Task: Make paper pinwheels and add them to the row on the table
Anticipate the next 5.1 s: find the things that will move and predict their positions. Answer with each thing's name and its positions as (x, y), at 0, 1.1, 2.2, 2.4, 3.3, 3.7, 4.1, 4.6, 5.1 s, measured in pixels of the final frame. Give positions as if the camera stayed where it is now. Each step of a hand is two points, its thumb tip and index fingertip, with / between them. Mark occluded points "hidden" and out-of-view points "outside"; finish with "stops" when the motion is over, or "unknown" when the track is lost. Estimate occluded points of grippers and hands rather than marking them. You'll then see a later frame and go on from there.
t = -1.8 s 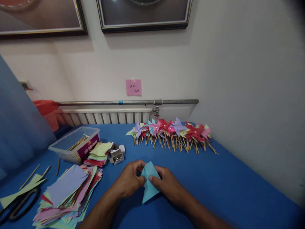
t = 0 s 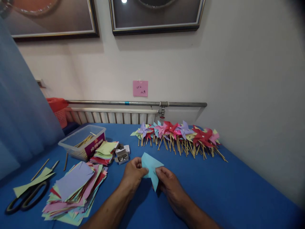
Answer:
left hand: (149, 170)/(147, 163) (158, 175)/(151, 167) (156, 173)/(151, 168) (154, 174)/(150, 167) (153, 171)/(149, 166) (150, 170)/(147, 165) (153, 173)/(150, 167) (149, 168)/(146, 163) (152, 171)/(148, 164)
right hand: (156, 167)/(156, 176) (152, 171)/(151, 173) (151, 170)/(150, 172) (154, 167)/(152, 175) (153, 169)/(152, 174) (153, 170)/(151, 175) (153, 168)/(153, 178) (155, 169)/(158, 177) (152, 172)/(152, 170)

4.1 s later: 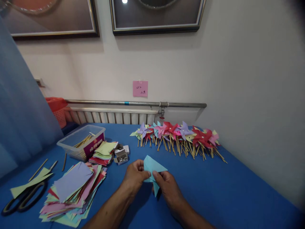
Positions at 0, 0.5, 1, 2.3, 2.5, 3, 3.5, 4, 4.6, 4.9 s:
light blue paper pinwheel: (153, 172) (149, 170) (149, 171) (152, 172) (152, 172) (152, 172) (150, 169) (154, 179) stops
left hand: (153, 174)/(150, 167) (148, 169)/(145, 163) (151, 172)/(147, 165) (156, 174)/(150, 168) (156, 174)/(151, 168) (155, 173)/(151, 167) (150, 170)/(147, 164) (152, 181)/(153, 173) stops
right hand: (153, 169)/(152, 179) (154, 170)/(157, 177) (152, 173)/(152, 171) (152, 172)/(157, 165) (152, 173)/(157, 166) (153, 172)/(158, 165) (162, 161)/(163, 158) (156, 169)/(156, 169) (157, 169)/(155, 176) (156, 170)/(154, 172)

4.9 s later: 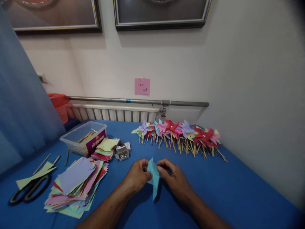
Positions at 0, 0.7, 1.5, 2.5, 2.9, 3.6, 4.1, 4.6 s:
light blue paper pinwheel: (154, 176) (154, 178) (153, 177) (152, 172) (151, 166) (154, 171) stops
left hand: (153, 177)/(153, 169) (152, 177)/(152, 168) (153, 175)/(152, 168) (152, 171)/(150, 165) (151, 165)/(147, 160) (157, 171)/(153, 165) stops
right hand: (158, 166)/(155, 168) (160, 175)/(154, 176) (157, 175)/(152, 178) (160, 165)/(158, 156) (158, 166)/(155, 168) (153, 168)/(152, 168) stops

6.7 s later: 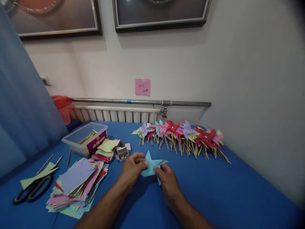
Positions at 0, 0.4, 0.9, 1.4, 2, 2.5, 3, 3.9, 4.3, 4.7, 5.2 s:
light blue paper pinwheel: (152, 166) (168, 158) (159, 166) (156, 168) stops
left hand: (149, 161)/(144, 156) (122, 147)/(121, 149) (123, 155)/(125, 157) (123, 157)/(123, 159) (122, 157)/(123, 159) (121, 152)/(120, 156) (119, 151)/(119, 154) (132, 164)/(134, 165) (133, 165)/(134, 168) (132, 168)/(135, 168) (130, 169)/(134, 170)
right hand: (153, 165)/(154, 168) (168, 155)/(169, 159) (159, 163)/(161, 169) (157, 166)/(157, 169) stops

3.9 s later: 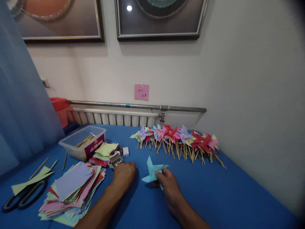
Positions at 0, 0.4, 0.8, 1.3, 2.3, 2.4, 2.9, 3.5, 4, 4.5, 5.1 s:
left hand: (130, 168)/(131, 169) (131, 169)/(131, 172) (130, 172)/(133, 172) (128, 173)/(132, 174) (149, 178)/(154, 179) (148, 176)/(153, 177) (145, 173)/(149, 175) stops

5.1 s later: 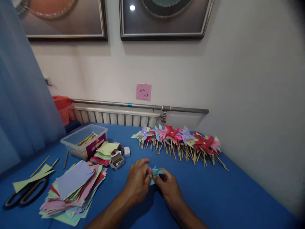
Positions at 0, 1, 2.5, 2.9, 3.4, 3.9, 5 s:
small metal thumbtack: hidden hidden hidden (146, 164) (153, 174) hidden hidden
left hand: (148, 174)/(152, 177) (147, 176)/(151, 178) (147, 174)/(150, 175) (148, 160)/(146, 165) (154, 174)/(150, 163) (154, 175)/(150, 166) (152, 175)/(150, 168)
right hand: (152, 174)/(154, 176) (152, 176)/(155, 178) (151, 173)/(151, 173) (155, 169)/(154, 168) (153, 171)/(152, 170) (151, 173)/(152, 172) (150, 175)/(149, 173)

